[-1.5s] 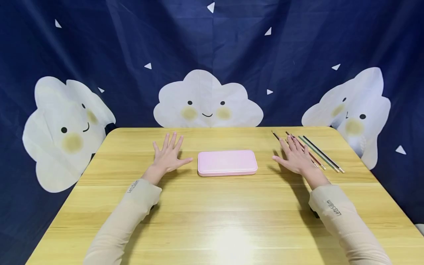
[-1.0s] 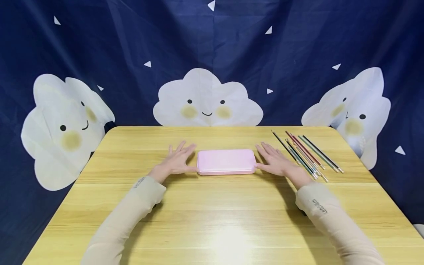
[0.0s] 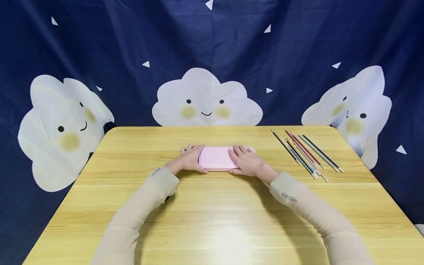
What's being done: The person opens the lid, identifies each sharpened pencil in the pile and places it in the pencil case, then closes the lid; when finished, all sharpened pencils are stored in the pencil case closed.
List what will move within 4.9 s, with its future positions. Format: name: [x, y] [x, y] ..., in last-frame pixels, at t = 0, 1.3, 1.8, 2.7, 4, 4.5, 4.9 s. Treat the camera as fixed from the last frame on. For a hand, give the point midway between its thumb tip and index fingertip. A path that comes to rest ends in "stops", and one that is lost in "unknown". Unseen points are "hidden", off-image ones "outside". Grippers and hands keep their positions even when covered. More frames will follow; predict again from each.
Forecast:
pink pencil case: [227, 158] [227, 157] [228, 152] [226, 148] stops
right hand: [228, 162] [238, 158] [256, 132] [251, 149] [285, 150] stops

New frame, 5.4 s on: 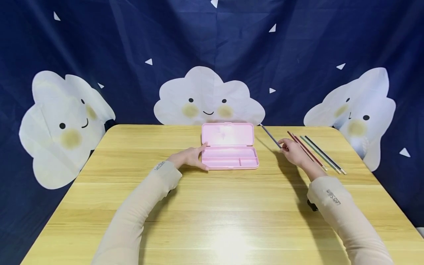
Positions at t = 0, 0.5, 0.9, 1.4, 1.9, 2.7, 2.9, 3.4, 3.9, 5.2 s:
dark blue pencil: [277, 144] [255, 145] [239, 153] [230, 155] hidden hidden hidden hidden hidden hidden
pair of teal pencils: [303, 161] [303, 161] [303, 161] [303, 161] [303, 161] [303, 161] [303, 161] [303, 161] [303, 161] [293, 161]
right hand: [279, 147] [261, 149] [247, 153] [238, 155] [239, 155] [265, 153] [273, 153] [291, 156] [301, 158] [293, 161]

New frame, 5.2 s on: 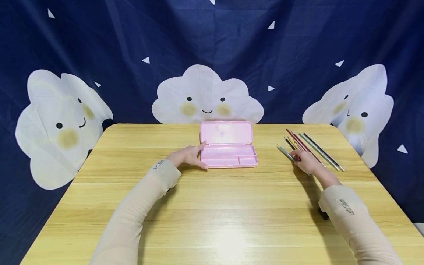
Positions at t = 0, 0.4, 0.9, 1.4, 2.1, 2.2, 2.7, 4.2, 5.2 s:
pair of teal pencils: [292, 159] [279, 152] [259, 150] [244, 149] [228, 152] [228, 153] stops
right hand: [292, 158] [279, 152] [260, 152] [244, 149] [228, 151] [227, 152] [230, 151] [289, 154] [297, 158]

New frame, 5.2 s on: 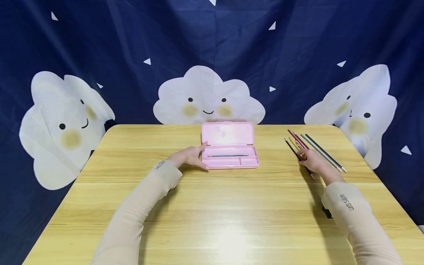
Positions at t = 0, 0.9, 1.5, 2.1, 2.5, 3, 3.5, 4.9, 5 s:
black pencil: [299, 157] [280, 151] [258, 151] [237, 151] [229, 152] stops
right hand: [298, 158] [284, 155] [265, 154] [243, 152] [234, 152] [232, 153] [240, 151] [292, 155] [294, 155]

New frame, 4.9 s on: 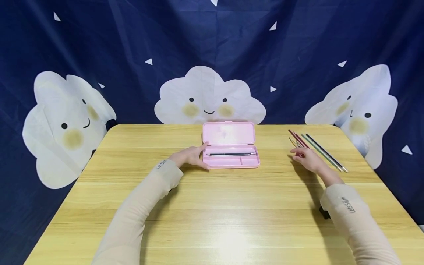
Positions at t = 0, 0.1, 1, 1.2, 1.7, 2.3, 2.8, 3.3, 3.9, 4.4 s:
yellow pencil: [295, 146] [295, 146] [301, 156] [298, 156] [290, 155] [278, 151] [257, 150] [238, 151] [231, 152] [230, 153]
right hand: [292, 155] [295, 155] [300, 157] [298, 158] [294, 158] [281, 153] [265, 153] [247, 151] [236, 150] [233, 151]

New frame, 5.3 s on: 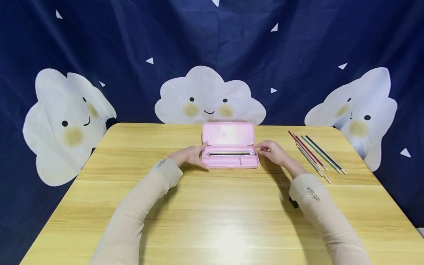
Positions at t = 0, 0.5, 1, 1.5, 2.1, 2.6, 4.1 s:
pair of light green pencils: [309, 160] [309, 159] [308, 158] [308, 158] [303, 160] [295, 157] [233, 149]
right hand: [257, 150] [279, 152] [296, 156] [306, 158] [304, 161] [295, 157] [237, 150]

